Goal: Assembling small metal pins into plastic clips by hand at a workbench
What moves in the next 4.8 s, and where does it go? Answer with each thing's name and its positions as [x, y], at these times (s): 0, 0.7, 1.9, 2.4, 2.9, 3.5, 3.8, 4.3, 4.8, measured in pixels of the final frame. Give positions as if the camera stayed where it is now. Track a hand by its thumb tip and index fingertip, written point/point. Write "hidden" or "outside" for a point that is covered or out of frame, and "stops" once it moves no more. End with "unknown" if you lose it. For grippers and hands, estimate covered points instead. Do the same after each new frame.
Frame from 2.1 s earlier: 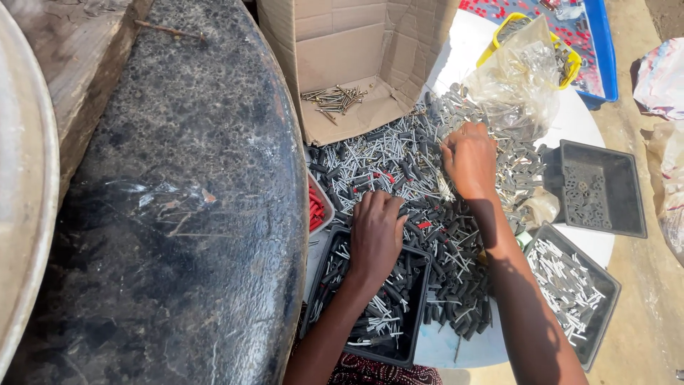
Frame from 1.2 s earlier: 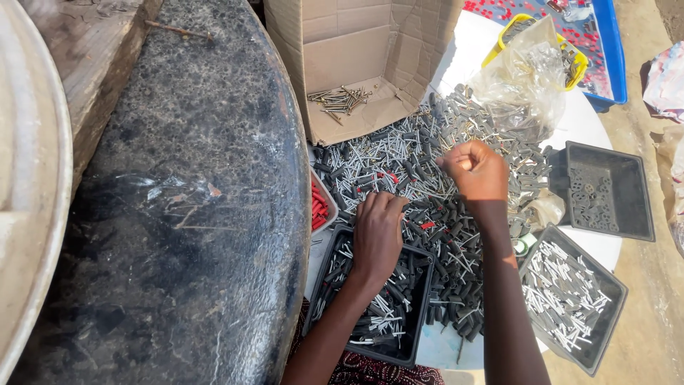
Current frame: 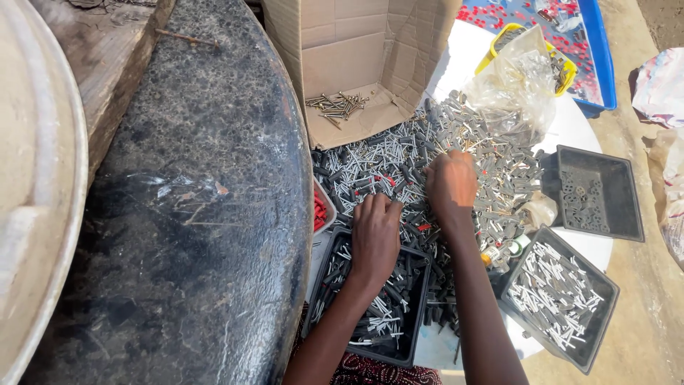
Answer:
black plastic clip: hidden hidden [400, 181] [412, 196] [400, 201] [385, 190] [386, 192] [393, 196] [392, 191]
silver metal pin: hidden [439, 206] hidden [420, 190] [406, 206] [404, 205] [402, 205] [400, 205] [398, 200]
left hand: [397, 217]/[400, 210] [404, 218]/[404, 213] [402, 180]/[393, 177] [413, 185]/[403, 180] [400, 191]/[388, 183] [380, 180]/[377, 177] [381, 181]/[378, 179] [393, 185]/[387, 181] [395, 188]/[388, 178]
right hand: [426, 171]/[433, 175] [449, 221]/[452, 220] [435, 209]/[442, 216] [422, 196]/[422, 193] [404, 208]/[407, 200] [411, 210]/[411, 214] [405, 212]/[404, 208] [399, 210]/[401, 204] [399, 202]/[411, 200]

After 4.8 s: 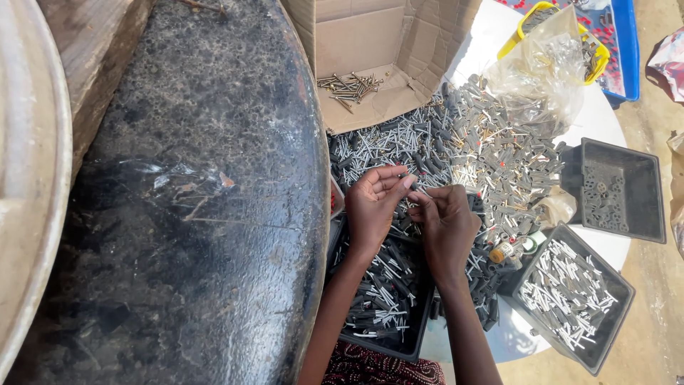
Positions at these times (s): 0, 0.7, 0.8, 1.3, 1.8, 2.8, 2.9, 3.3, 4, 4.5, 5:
left hand: [412, 177]/[404, 166] [394, 168]/[392, 161] [392, 168]/[390, 160] [394, 169]/[387, 162] [399, 171]/[391, 160] [404, 174]/[397, 161] [407, 175]/[400, 163] [412, 179]/[402, 162] [405, 172]/[397, 158] [413, 179]/[407, 165] [425, 187]/[421, 170]
right hand: [415, 192]/[427, 191] [455, 197]/[440, 190] [451, 195]/[441, 190] [443, 197]/[441, 197] [444, 194]/[446, 192] [429, 200]/[428, 196] [428, 197]/[428, 194] [420, 193]/[427, 188] [425, 204]/[430, 199] [427, 205]/[426, 206] [421, 206]/[448, 205]

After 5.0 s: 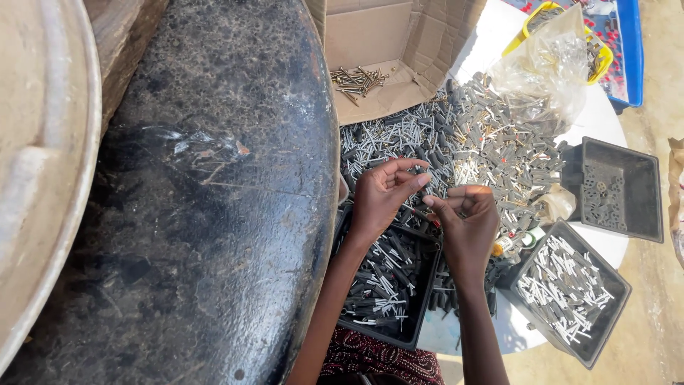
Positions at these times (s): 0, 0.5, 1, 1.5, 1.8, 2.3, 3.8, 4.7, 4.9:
black plastic clip: [421, 174] [416, 212] hidden hidden hidden hidden hidden hidden hidden
silver metal pin: [423, 187] [424, 220] hidden hidden hidden hidden hidden hidden hidden
silver metal pin: [426, 191] [428, 219] hidden hidden hidden hidden hidden hidden hidden
black plastic clip: hidden hidden hidden hidden hidden hidden [404, 187] [416, 194] [419, 195]
left hand: [429, 176]/[426, 161] [417, 210]/[419, 199] [356, 237]/[358, 231] [396, 197]/[393, 186] [394, 210]/[387, 202] [409, 211]/[402, 207] [399, 174]/[396, 174] [427, 192]/[404, 170] [416, 186]/[415, 181]
right hand: [424, 195]/[451, 196] [421, 223]/[429, 210] [433, 237]/[431, 235] [416, 161]/[429, 152] [446, 160]/[453, 154] [467, 197]/[480, 196] [467, 222]/[462, 225] [497, 221]/[495, 223] [489, 222]/[489, 223]

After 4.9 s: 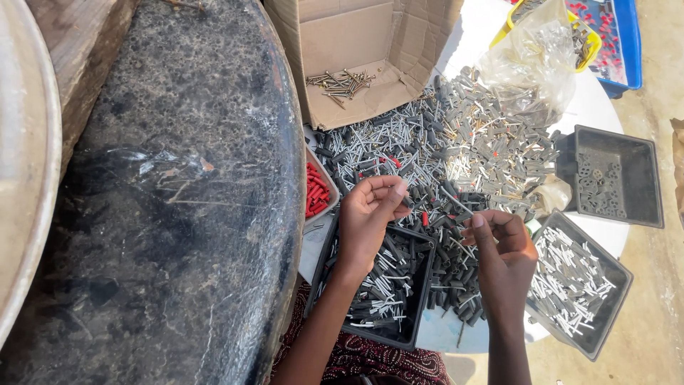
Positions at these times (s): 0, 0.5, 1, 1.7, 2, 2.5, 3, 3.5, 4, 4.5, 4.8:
black plastic clip: [405, 196] [392, 199] [400, 201] [391, 181] stops
silver metal pin: [457, 202] [414, 215] [411, 209] hidden hidden hidden hidden hidden hidden hidden hidden
left hand: [402, 187]/[401, 181] [383, 186]/[382, 189] [394, 188]/[392, 187] [390, 171]/[379, 154] [391, 172]/[380, 157] [390, 171]/[383, 159] [388, 170]/[385, 162] [388, 171]/[384, 164] [380, 166]/[379, 162] [380, 166]/[379, 163] [386, 169]/[385, 166]
right hand: [477, 219]/[477, 219] [434, 231]/[432, 235] [414, 204]/[418, 200] [432, 181]/[438, 184] [422, 183]/[429, 183] [423, 185]/[431, 185] [412, 182]/[424, 183] [415, 180]/[424, 183] [437, 188]/[442, 192] [407, 200]/[412, 200] [413, 201]/[414, 203]

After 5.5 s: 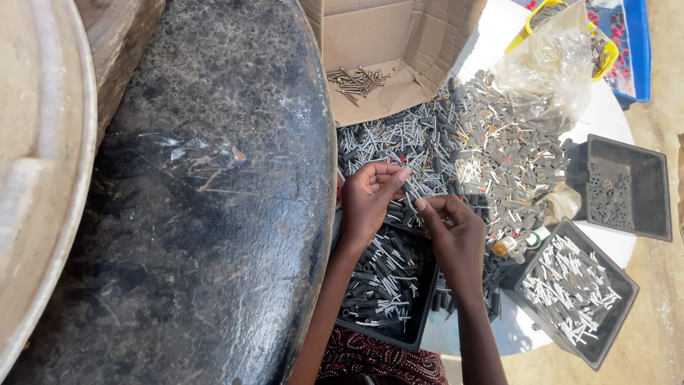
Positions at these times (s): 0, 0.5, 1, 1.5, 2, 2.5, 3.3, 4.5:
silver metal pin: hidden hidden hidden hidden hidden [433, 194] [415, 194] hidden
left hand: [407, 171]/[402, 170] [406, 170]/[399, 168] [400, 164]/[393, 164] [404, 165]/[396, 166] [406, 168]/[401, 166] [394, 163]/[393, 164] [401, 163]/[395, 166] [399, 167]/[395, 165]
right hand: [419, 199]/[420, 202] [425, 190]/[427, 187] [426, 198]/[431, 201] [409, 196]/[419, 204] [458, 172]/[461, 175] [439, 190]/[447, 194] [409, 192]/[415, 195] [452, 174]/[461, 187]

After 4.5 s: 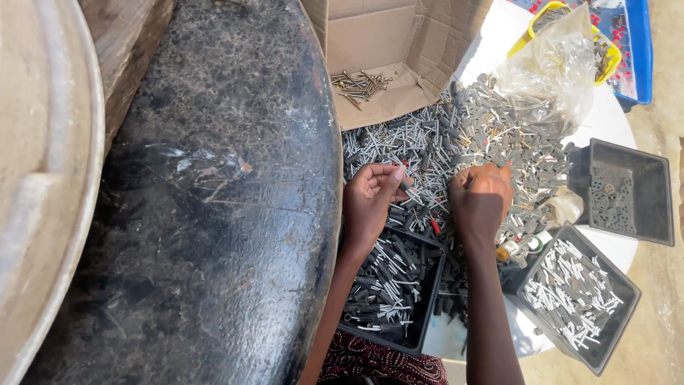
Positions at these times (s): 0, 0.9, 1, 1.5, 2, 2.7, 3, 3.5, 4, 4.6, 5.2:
black plastic clip: [404, 184] [400, 182] [400, 182] [402, 186] [405, 188] [406, 224] [396, 240] [399, 250] [409, 265] hidden hidden
silver metal pin: [413, 195] [409, 194] [408, 193] [409, 197] [412, 197] [419, 236] [409, 250] [416, 259] hidden hidden hidden
silver metal pin: hidden [423, 209] [423, 208] [423, 207] [423, 208] [420, 245] [417, 255] [420, 263] [429, 274] hidden hidden
left hand: [401, 172]/[397, 170] [394, 168]/[392, 169] [395, 169]/[392, 169] [400, 172]/[393, 176] [401, 171]/[394, 171] [396, 217]/[399, 205] [386, 234]/[384, 217] [391, 252]/[397, 227] [362, 280]/[360, 246] [358, 298]/[358, 271] [357, 298]/[357, 269]
right hand: [453, 178]/[462, 191] [433, 221]/[434, 224] [434, 220]/[434, 223] [434, 221]/[435, 230] [430, 218]/[435, 223] [431, 258]/[428, 269] [428, 265]/[429, 268] [437, 272]/[434, 282] [444, 284]/[439, 290] [426, 288]/[429, 284] [393, 215]/[389, 204]

